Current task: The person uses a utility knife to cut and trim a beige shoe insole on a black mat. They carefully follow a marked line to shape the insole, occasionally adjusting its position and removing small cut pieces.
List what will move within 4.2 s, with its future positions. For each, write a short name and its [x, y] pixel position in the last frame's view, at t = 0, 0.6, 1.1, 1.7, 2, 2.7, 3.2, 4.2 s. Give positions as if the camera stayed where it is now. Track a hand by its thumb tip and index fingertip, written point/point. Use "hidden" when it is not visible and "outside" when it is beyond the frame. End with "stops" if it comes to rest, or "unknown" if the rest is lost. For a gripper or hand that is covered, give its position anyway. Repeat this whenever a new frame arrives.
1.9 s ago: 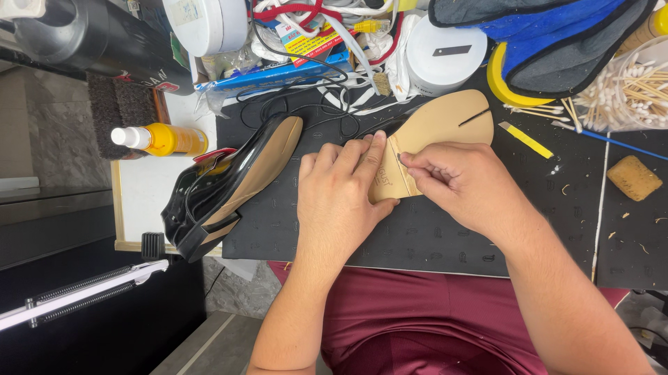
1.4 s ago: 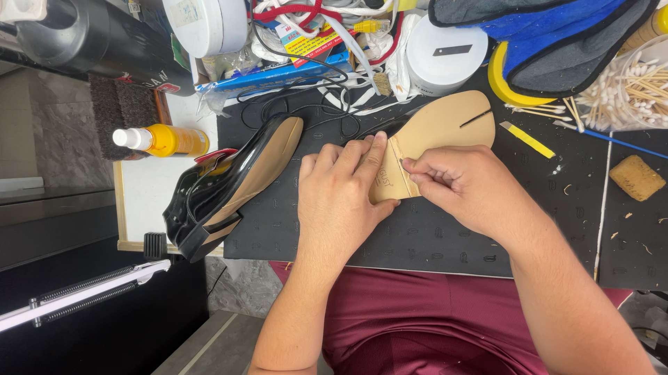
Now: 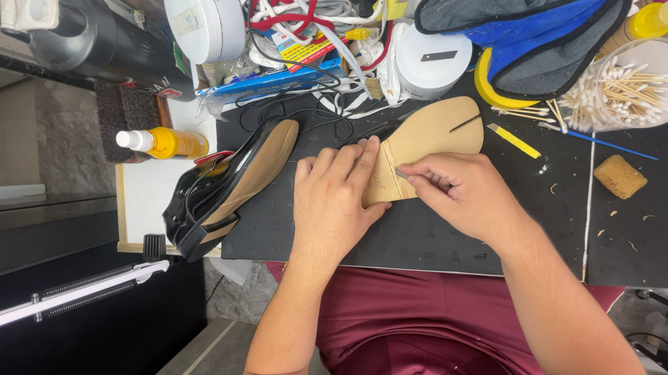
small snap-off knife blade: [401, 173] [401, 176] [430, 141] [434, 137] [433, 140] [407, 178] stops
left hand: [381, 209]/[374, 137] [382, 212]/[378, 138] [405, 185]/[383, 153] [366, 153]/[357, 150] [379, 169]/[370, 132] [392, 209]/[376, 134] stops
right hand: [414, 183]/[405, 171] [409, 180]/[398, 171] [442, 148]/[436, 135] [438, 147]/[433, 143] [436, 151]/[435, 147] [419, 189]/[410, 175] [421, 186]/[412, 173] [420, 183]/[413, 167]

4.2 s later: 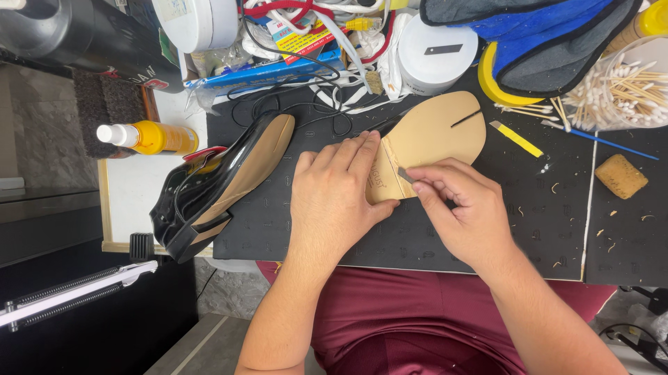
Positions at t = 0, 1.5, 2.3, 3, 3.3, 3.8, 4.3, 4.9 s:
right hand: [418, 185]/[411, 169] [413, 193]/[404, 181] [420, 193]/[408, 177] [419, 186]/[407, 173] [417, 181]/[407, 168] [418, 191]/[404, 174] [419, 198]/[405, 180] [416, 201]/[407, 183]

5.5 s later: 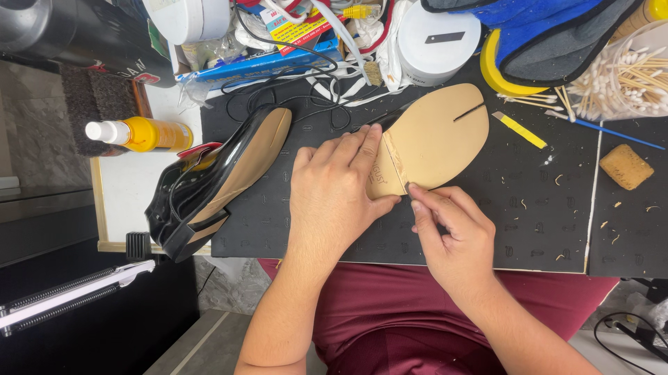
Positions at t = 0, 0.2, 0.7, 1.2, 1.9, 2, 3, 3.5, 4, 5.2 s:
right hand: [415, 205]/[409, 186] [415, 203]/[412, 185] [411, 207]/[412, 182] [417, 199]/[416, 180] [414, 202]/[412, 185] [413, 203]/[411, 186] [414, 201]/[407, 185] [418, 204]/[409, 193] [421, 206]/[414, 203] [416, 204]/[409, 190]

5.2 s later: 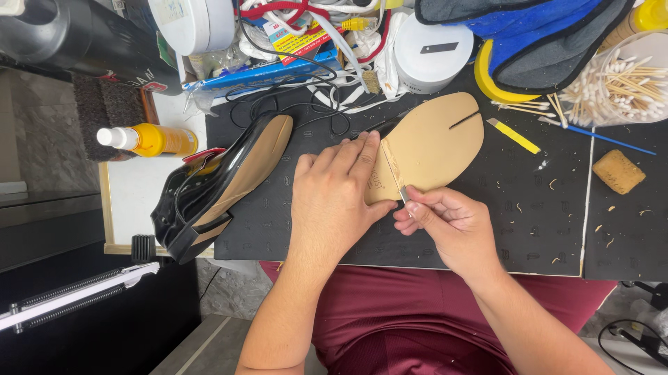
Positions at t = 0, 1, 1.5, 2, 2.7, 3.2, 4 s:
small snap-off knife blade: [404, 196] [449, 152] [446, 158] [406, 183] [402, 178] [398, 179] [400, 182]
left hand: [389, 211]/[372, 132] [398, 197]/[393, 193] [387, 173]/[379, 166] [391, 225]/[372, 147] [382, 212]/[378, 136] [382, 214]/[377, 137] [392, 200]/[375, 136]
right hand: [413, 207]/[406, 193] [450, 160]/[451, 158] [448, 165]/[448, 165] [420, 192]/[418, 182] [410, 186]/[408, 170] [406, 191]/[399, 180] [408, 190]/[401, 177]

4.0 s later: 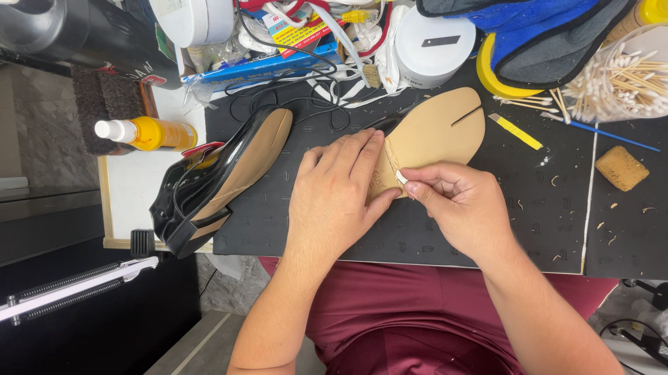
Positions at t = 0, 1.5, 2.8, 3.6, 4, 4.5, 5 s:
left hand: [394, 196]/[377, 131] [393, 158]/[378, 142] [384, 206]/[395, 117] stops
right hand: [410, 186]/[403, 172] [421, 182]/[418, 170] [411, 190]/[403, 175] [408, 200]/[405, 183] [405, 197]/[400, 190] [412, 200]/[408, 195] [419, 193]/[409, 174]

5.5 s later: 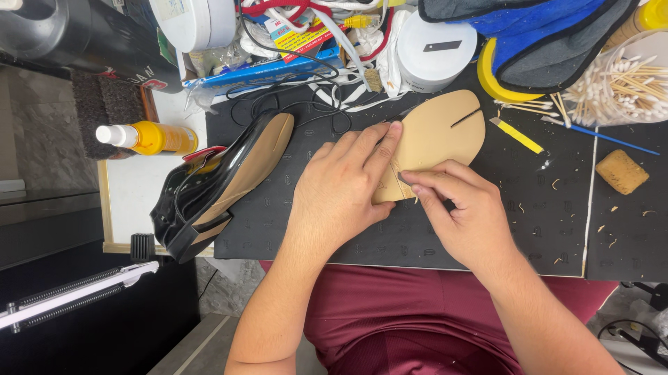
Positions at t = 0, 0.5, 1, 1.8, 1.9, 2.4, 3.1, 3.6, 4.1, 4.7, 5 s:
black split-toe shoe with a grooved beige sole: [398, 162] [398, 162] [397, 163] [398, 167] [397, 166] [401, 165] [381, 168] [386, 163] [386, 162] [392, 170] [392, 176]
small snap-off knife blade: [404, 178] [403, 183] [400, 186] [449, 140] [450, 139] [446, 135] [437, 182] [408, 182] [394, 178] [453, 143] [447, 145]
left hand: [384, 207]/[395, 120] [383, 210]/[395, 120] [385, 213]/[396, 119] [410, 191]/[423, 168] [414, 186]/[439, 159] [392, 202]/[396, 182] [354, 213]/[353, 134] [358, 208]/[361, 127] [357, 206]/[362, 123] [363, 204]/[379, 136] [367, 212]/[378, 132]
right hand: [418, 190]/[405, 174] [418, 197]/[405, 181] [420, 205]/[404, 186] [458, 152]/[463, 129] [459, 149]/[465, 126] [452, 149]/[455, 126] [451, 189]/[450, 183] [413, 186]/[413, 178] [403, 186]/[403, 176] [462, 143]/[464, 142] [459, 143]/[459, 142]

